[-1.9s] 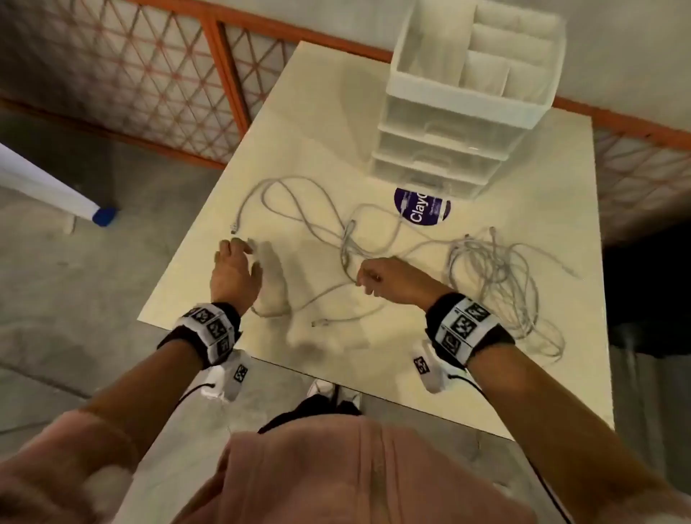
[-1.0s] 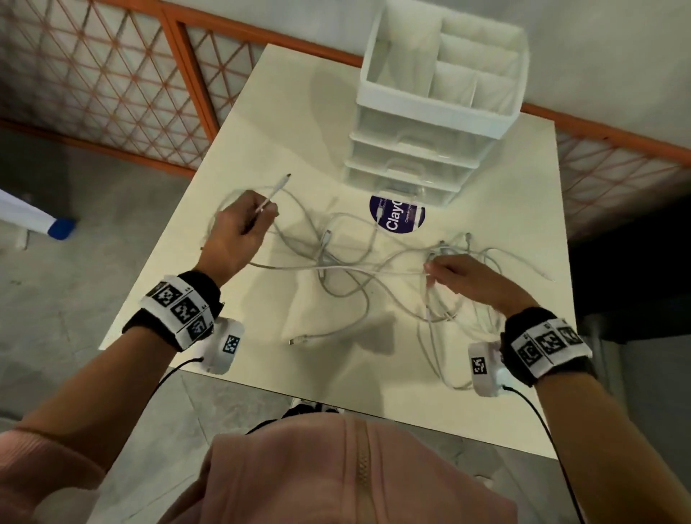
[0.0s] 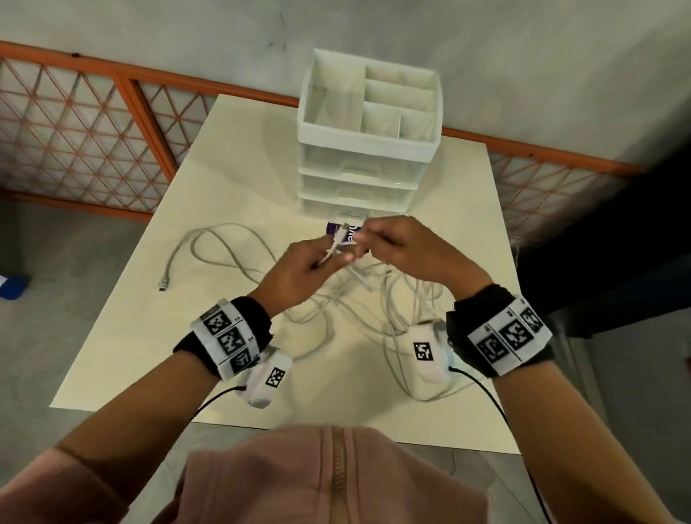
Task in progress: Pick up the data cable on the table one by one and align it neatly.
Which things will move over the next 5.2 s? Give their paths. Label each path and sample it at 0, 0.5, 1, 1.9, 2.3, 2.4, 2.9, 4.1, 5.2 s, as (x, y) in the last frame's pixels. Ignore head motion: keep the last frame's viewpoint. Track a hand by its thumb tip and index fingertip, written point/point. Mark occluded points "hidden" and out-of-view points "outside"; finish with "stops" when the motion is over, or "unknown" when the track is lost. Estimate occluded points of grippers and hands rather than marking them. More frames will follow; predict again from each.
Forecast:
bunch of white data cables: (351, 246) (369, 231) (332, 229) (313, 284) (326, 269) (328, 265) (361, 232) (367, 186) (345, 219)
left hand: (349, 252)/(352, 257) (286, 218)/(277, 234) (300, 208)/(288, 203) (301, 218)/(322, 229) (326, 208)/(338, 229) (328, 199)/(338, 222) (345, 264)/(342, 244) (277, 126)/(288, 152) (304, 205)/(288, 216)
right hand: (357, 233)/(360, 255) (435, 271)/(433, 284) (365, 253)/(366, 241) (325, 294)/(326, 300) (299, 289)/(307, 277) (300, 285)/(298, 283) (372, 234)/(376, 254) (431, 230)/(442, 248) (322, 274)/(289, 255)

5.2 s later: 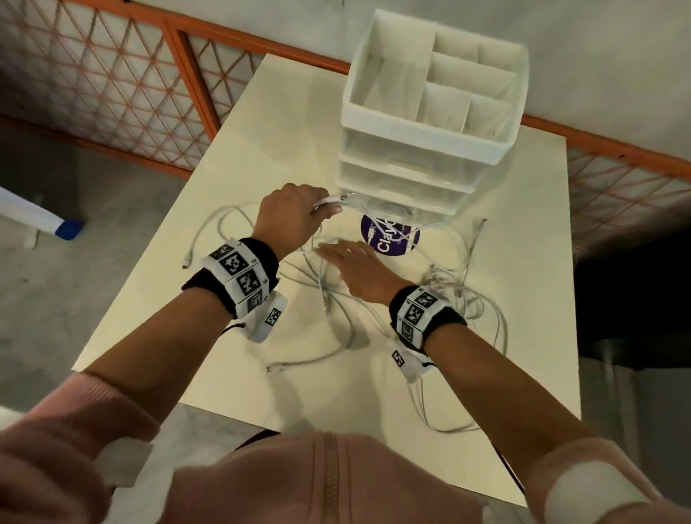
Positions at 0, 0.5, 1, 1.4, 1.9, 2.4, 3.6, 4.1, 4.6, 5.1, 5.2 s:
bunch of white data cables: (383, 221) (382, 227) (360, 255) (378, 268) (370, 263) (400, 241) (440, 174) (432, 152) (390, 213) stops
left hand: (339, 201)/(321, 210) (339, 219)/(318, 225) (353, 224)/(338, 215) (390, 210)/(391, 229) (366, 158)/(372, 199) (381, 259)/(367, 265) (377, 155)/(370, 170) (306, 177)/(295, 180) (341, 195)/(326, 189) (358, 209)/(338, 203) (368, 210)/(351, 195)
right hand: (350, 274)/(317, 248) (341, 274)/(318, 264) (379, 245)/(376, 246) (377, 250)/(378, 255) (355, 286)/(362, 281) (395, 253)/(409, 251) (463, 242)/(490, 262) (529, 174)/(558, 180) (383, 261)/(384, 265) (380, 280)/(386, 271) (396, 263)/(411, 256)

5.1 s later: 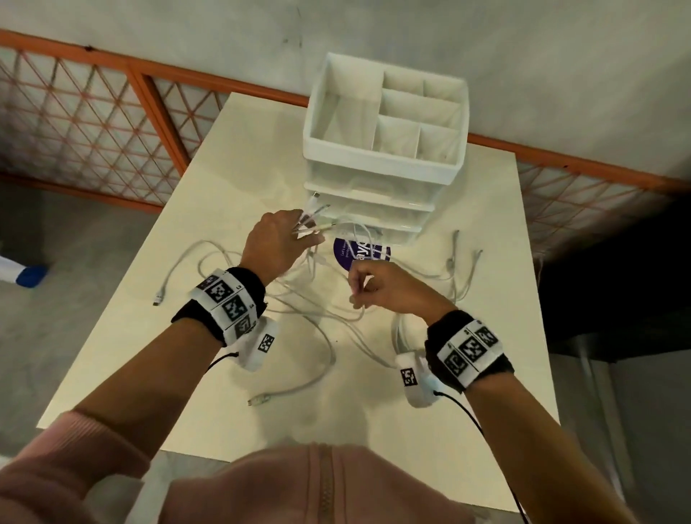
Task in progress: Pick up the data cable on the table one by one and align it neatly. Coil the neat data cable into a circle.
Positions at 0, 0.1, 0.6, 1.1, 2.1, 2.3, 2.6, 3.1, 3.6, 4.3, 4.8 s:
bunch of white data cables: (356, 243) (355, 242) (340, 267) (333, 272) (357, 209) (360, 233) (392, 243) (411, 185) (370, 185) (340, 242) (261, 251)
left hand: (325, 235)/(306, 231) (334, 235)/(317, 222) (343, 208)/(346, 240) (269, 152)/(270, 199) (275, 209)/(266, 221) (312, 258)/(290, 240) (374, 254)/(386, 239) (355, 145)/(362, 145) (248, 142)/(242, 152) (298, 226)/(289, 197) (173, 186)/(168, 200)
right hand: (353, 300)/(357, 291) (366, 283)/(378, 275) (318, 281)/(350, 251) (348, 290)/(355, 294) (403, 254)/(417, 253) (406, 237)/(432, 241) (373, 212)/(385, 261) (426, 227)/(417, 246) (454, 233)/(453, 256) (333, 283)/(333, 287) (229, 291)/(222, 272)

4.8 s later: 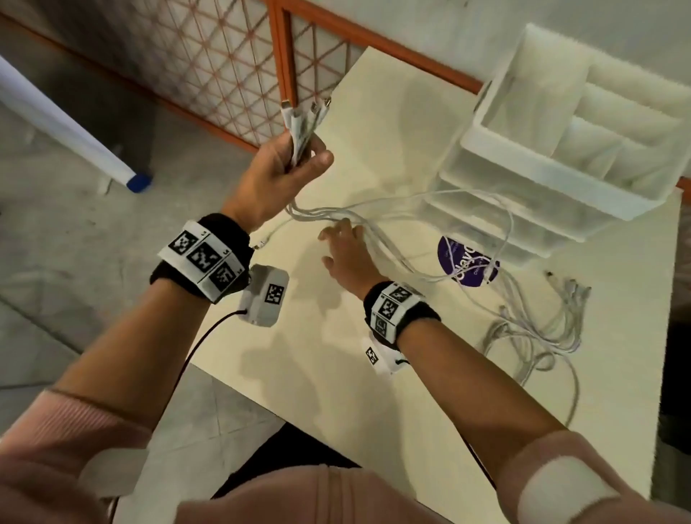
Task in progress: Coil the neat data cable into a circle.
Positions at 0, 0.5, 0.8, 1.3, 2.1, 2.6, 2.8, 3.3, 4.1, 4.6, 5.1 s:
bunch of white data cables: (399, 243) (419, 251) (427, 280) (447, 306) (479, 312) (526, 295) (562, 273) (532, 240) (498, 336) (572, 286) (555, 221)
left hand: (334, 150)/(323, 163) (349, 178)/(333, 192) (362, 216)/(347, 226) (432, 244)/(422, 246) (500, 171)/(480, 217) (495, 311)/(487, 313) (513, 257)/(499, 278) (417, 201)/(409, 214) (509, 274)/(487, 227) (572, 275)/(555, 284) (504, 140)/(487, 174)
right hand: (328, 260)/(325, 239) (414, 307)/(409, 288) (354, 309)/(344, 295) (436, 237)/(440, 240) (441, 317)/(461, 313) (506, 298)/(516, 316) (507, 301)/(531, 320) (583, 295)/(604, 296) (593, 248)/(600, 290) (612, 227)/(596, 286) (565, 308)/(571, 325)

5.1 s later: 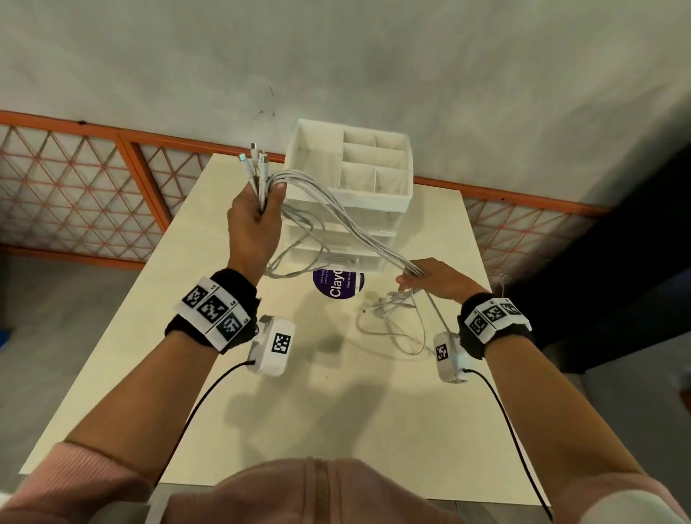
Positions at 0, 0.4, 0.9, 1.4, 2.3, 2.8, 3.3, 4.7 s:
bunch of white data cables: (345, 221) (344, 255) (366, 256) (317, 243) (313, 326) (318, 320) (313, 327) (320, 322)
left hand: (280, 181)/(279, 203) (273, 249)/(237, 242) (348, 252)/(337, 271) (287, 219)/(277, 244) (319, 294)/(299, 288) (329, 252)/(328, 273) (339, 274)/(346, 291) (344, 268)/(357, 292)
right hand: (395, 279)/(402, 288) (399, 250)/(400, 261) (374, 277)/(364, 267) (431, 327)/(437, 317) (349, 300)/(355, 279) (337, 297)/(334, 285) (350, 253)/(344, 246) (354, 259)/(353, 239)

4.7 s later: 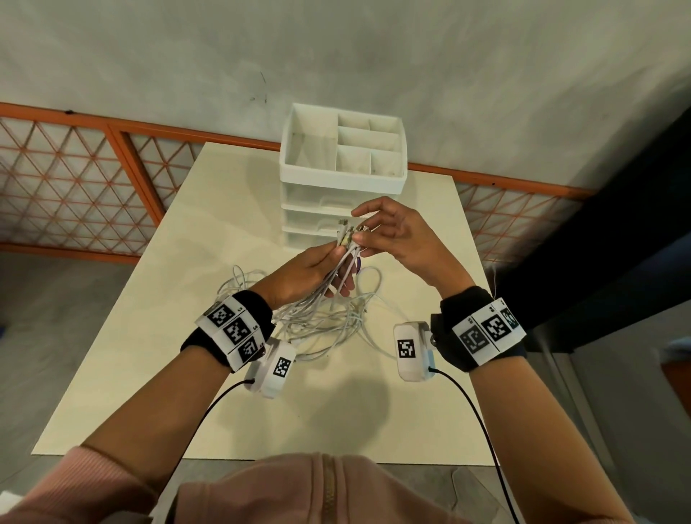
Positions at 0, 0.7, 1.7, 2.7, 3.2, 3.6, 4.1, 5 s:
bunch of white data cables: (322, 297) (328, 297) (346, 290) (352, 258) (355, 241) (362, 194) (363, 191) (359, 252)
left hand: (343, 245)/(357, 268) (357, 242)/(370, 279) (359, 208)/(363, 234) (356, 256)/(345, 255) (353, 218)/(340, 237) (319, 193)/(301, 221) (311, 181)/(306, 202) (354, 244)/(346, 201)
right hand: (353, 236)/(352, 217) (355, 243)/(344, 230) (342, 280)/(336, 246) (358, 252)/(380, 252) (367, 245)/(380, 252) (407, 171)/(391, 229) (395, 187)/(392, 239) (364, 218)/(380, 248)

